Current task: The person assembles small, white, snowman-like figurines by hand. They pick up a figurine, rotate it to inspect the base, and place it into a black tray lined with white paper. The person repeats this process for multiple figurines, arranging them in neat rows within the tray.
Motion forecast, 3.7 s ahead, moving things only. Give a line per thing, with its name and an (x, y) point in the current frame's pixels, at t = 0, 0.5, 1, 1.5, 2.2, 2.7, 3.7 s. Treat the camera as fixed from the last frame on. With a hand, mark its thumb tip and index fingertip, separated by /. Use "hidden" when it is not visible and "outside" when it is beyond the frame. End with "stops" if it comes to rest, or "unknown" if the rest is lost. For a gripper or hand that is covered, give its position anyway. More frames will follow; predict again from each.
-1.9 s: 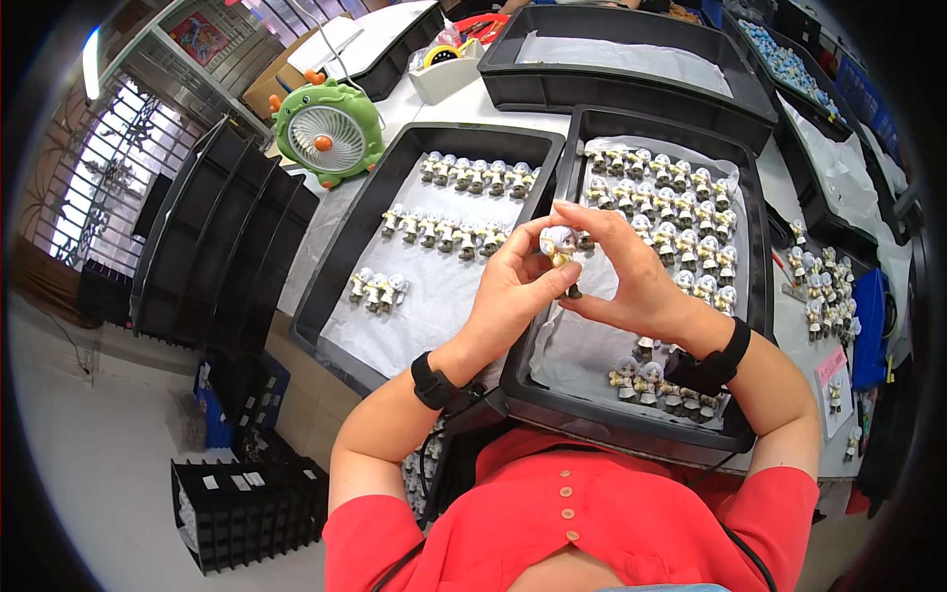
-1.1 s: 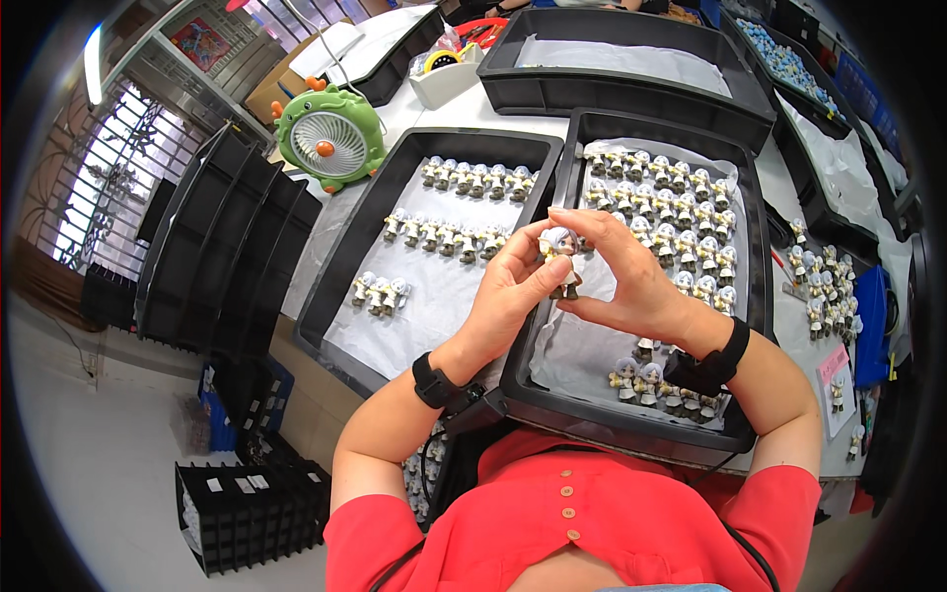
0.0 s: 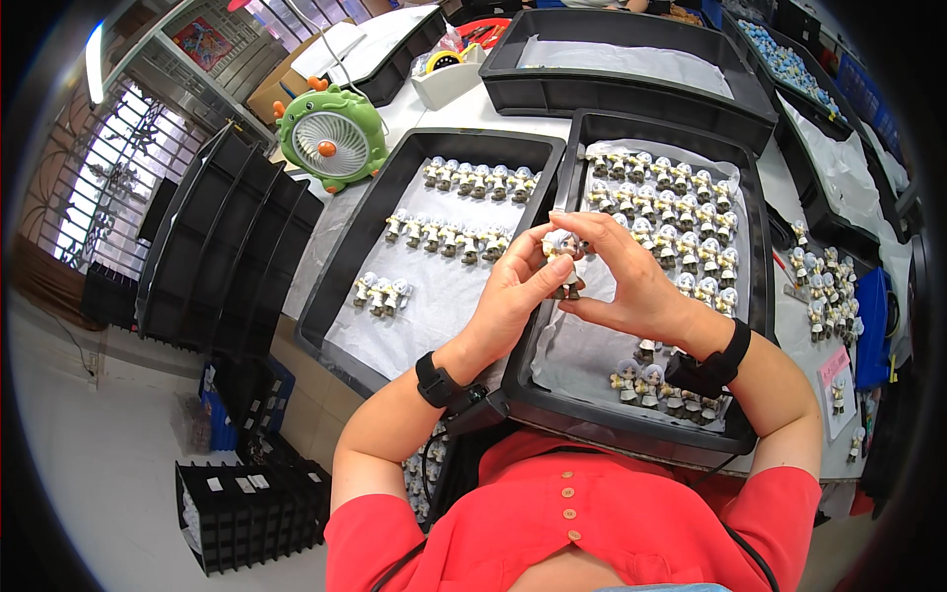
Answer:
left hand: (562, 257)/(564, 224) (563, 257)/(562, 224) (564, 257)/(563, 224) (563, 257)/(562, 224) (576, 274)/(559, 215) (566, 263)/(563, 218) (538, 233)/(585, 230)

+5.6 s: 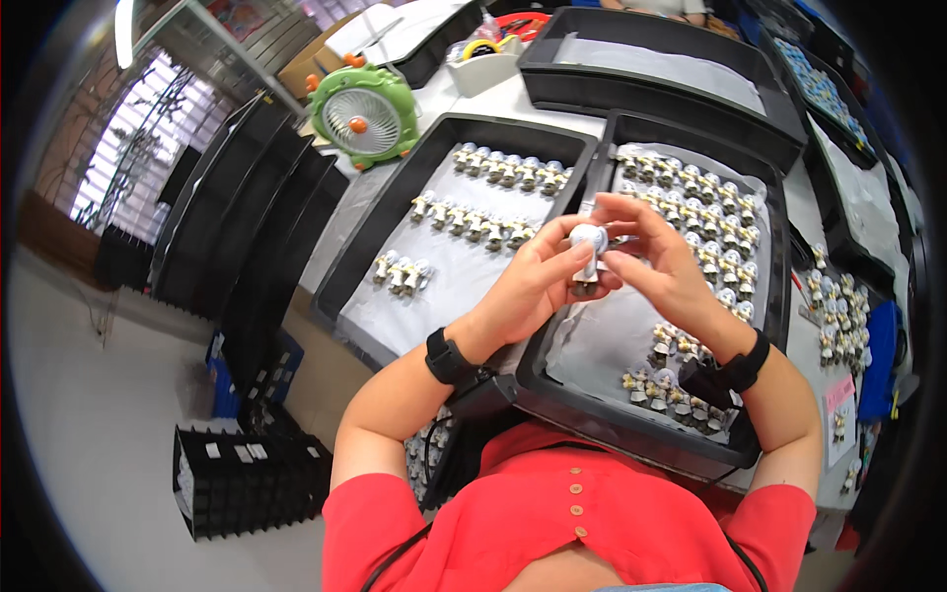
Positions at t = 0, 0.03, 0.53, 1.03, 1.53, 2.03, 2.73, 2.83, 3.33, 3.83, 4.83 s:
small white and gold figurine: (587, 255) (581, 251) (419, 273) (428, 286) stops
small white and gold figurine: (661, 342) (661, 342) (661, 342) (661, 342) (661, 342) (636, 305) (595, 278) (600, 270) (604, 258) (599, 255) (591, 246)
left hand: (583, 244)/(601, 218) (582, 241)/(599, 214) (430, 276)/(428, 251) (430, 294)/(430, 260) (573, 281)/(583, 241) (612, 304)/(621, 282) (593, 257)/(610, 240) (592, 257)/(607, 235) (591, 252)/(606, 213) (574, 237)/(590, 202) (569, 235)/(584, 199)
right hand: (613, 257)/(601, 199) (615, 253)/(606, 197) (614, 251)/(605, 199) (618, 245)/(605, 215) (635, 261)/(629, 224) (659, 347)/(641, 310) (603, 284)/(598, 204) (595, 306)/(596, 201) (587, 314)/(599, 194) (587, 315)/(599, 190) (587, 300)/(592, 214)

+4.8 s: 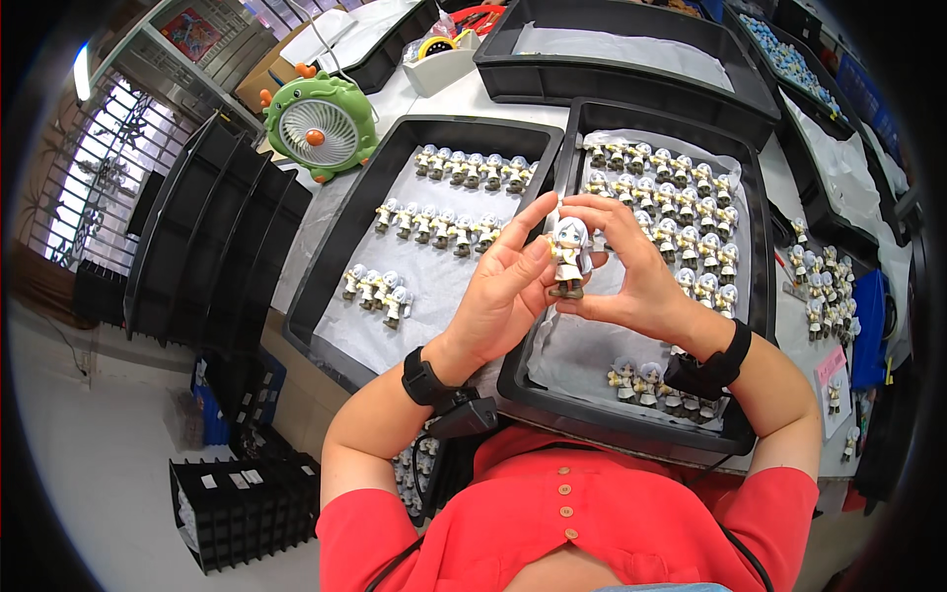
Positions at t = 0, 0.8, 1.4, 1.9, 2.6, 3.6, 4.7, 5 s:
small white and gold figurine: (568, 258) (567, 249) (561, 267) (555, 260) (551, 256) (420, 310) stops
small white and gold figurine: (685, 281) (685, 281) hidden hidden hidden hidden (641, 272) (570, 259)
left hand: (543, 238)/(555, 197) (537, 233)/(563, 216) (532, 229)/(586, 226) (520, 224)/(574, 218) (523, 227)/(567, 209) (427, 309)/(425, 286) (585, 275)/(587, 241) (558, 244)/(576, 214)
right hand: (566, 303)/(565, 213) (578, 270)/(574, 208) (592, 242)/(568, 226) (594, 229)/(565, 226) (590, 240)/(570, 221) (595, 232)/(582, 213) (648, 276)/(633, 252) (580, 269)/(565, 217)

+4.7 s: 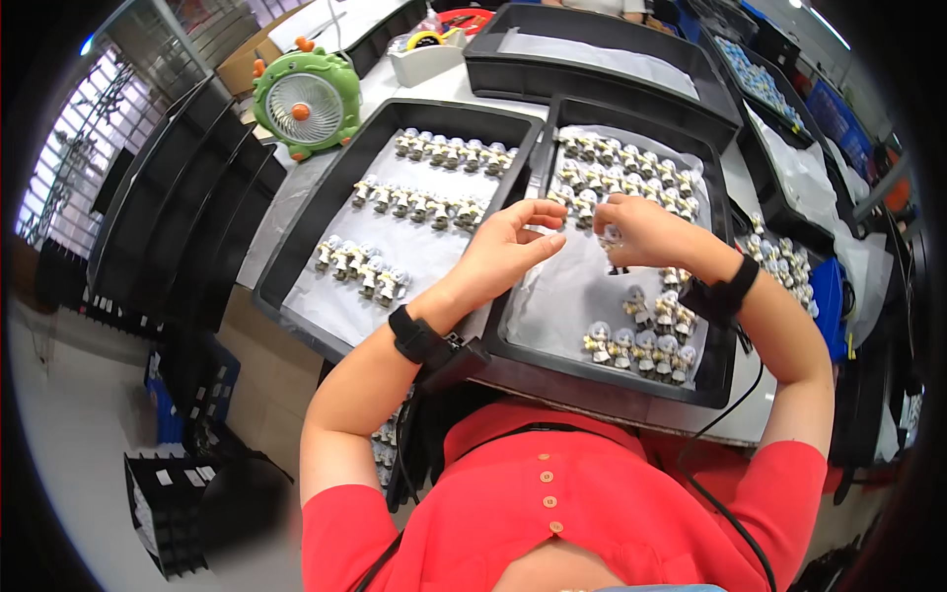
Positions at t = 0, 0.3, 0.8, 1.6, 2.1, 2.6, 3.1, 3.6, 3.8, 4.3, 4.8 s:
small white and gold figurine: (613, 247) (557, 217) (547, 215) (550, 205) (544, 207) (548, 210) (543, 212) (541, 210) (544, 210) (428, 212) (411, 289)
left hand: (566, 239)/(566, 212) (545, 205)/(558, 185) (551, 225)/(538, 183) (527, 204)/(539, 177) (513, 193)/(548, 191) (541, 208)/(560, 193) (512, 182)/(565, 189) (501, 185)/(556, 189) (511, 187)/(554, 184) (439, 213)/(437, 190) (418, 298)/(422, 272)
right hand: (618, 252)/(604, 230) (563, 230)/(552, 183) (551, 264)/(542, 176) (554, 253)/(550, 174) (558, 248)/(555, 172) (552, 256)/(559, 157) (550, 261)/(554, 162) (548, 264)/(547, 176) (548, 262)/(544, 178) (564, 224)/(558, 172) (569, 214)/(561, 188)

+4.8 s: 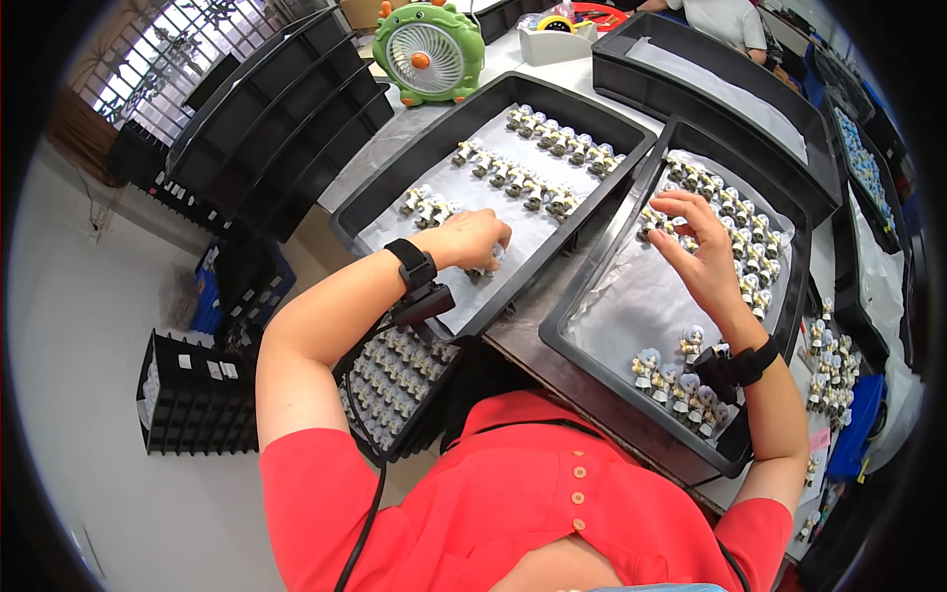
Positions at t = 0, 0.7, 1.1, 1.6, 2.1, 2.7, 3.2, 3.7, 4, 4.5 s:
small white and gold figurine: (691, 343) (689, 340) (665, 238) (651, 218) (651, 212) (651, 211) (654, 210) (657, 209) (656, 210) (641, 220)
left hand: (491, 268)/(502, 245) (646, 270)/(653, 247) (632, 206)/(650, 201) (635, 225)/(646, 206) (622, 207)/(633, 192) (639, 239)/(637, 185) (636, 234)/(636, 184) (627, 217)/(641, 184) (628, 217)/(641, 191) (643, 247)/(643, 198)
right hand: (658, 234)/(657, 207) (686, 366)/(685, 330) (658, 261)/(658, 196) (638, 249)/(646, 187) (620, 276)/(645, 180) (622, 270)/(647, 181) (623, 269)/(651, 178) (623, 267)/(660, 174) (626, 266)/(661, 176) (622, 271)/(632, 201)

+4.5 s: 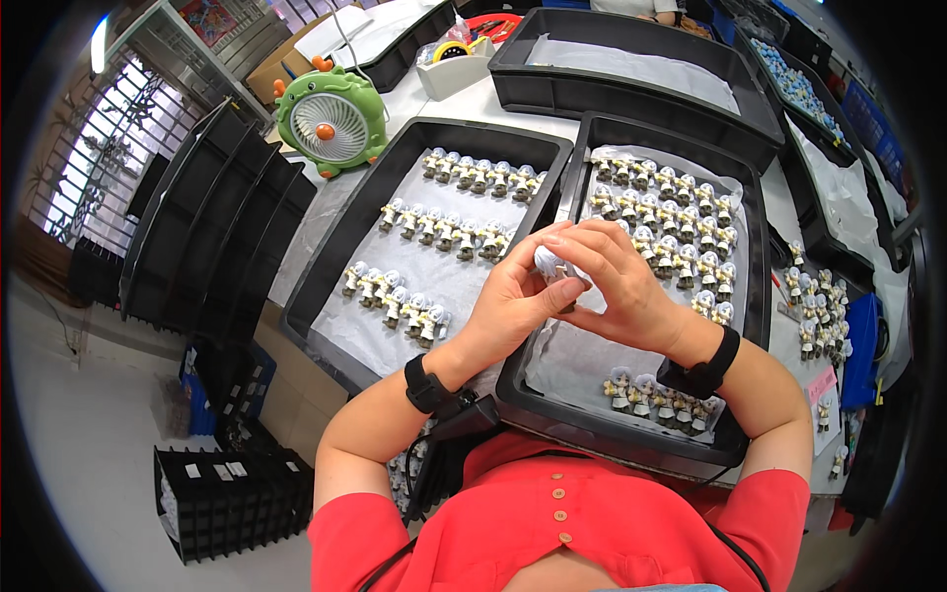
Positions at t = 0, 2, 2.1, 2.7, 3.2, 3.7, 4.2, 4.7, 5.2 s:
left hand: (576, 281)/(567, 222) (574, 272)/(575, 235) (583, 280)/(579, 240) (564, 269)/(567, 231) (563, 269)/(568, 229) (564, 269)/(569, 229) (537, 255)/(567, 227) (533, 251)/(568, 221) (531, 262)/(562, 214)

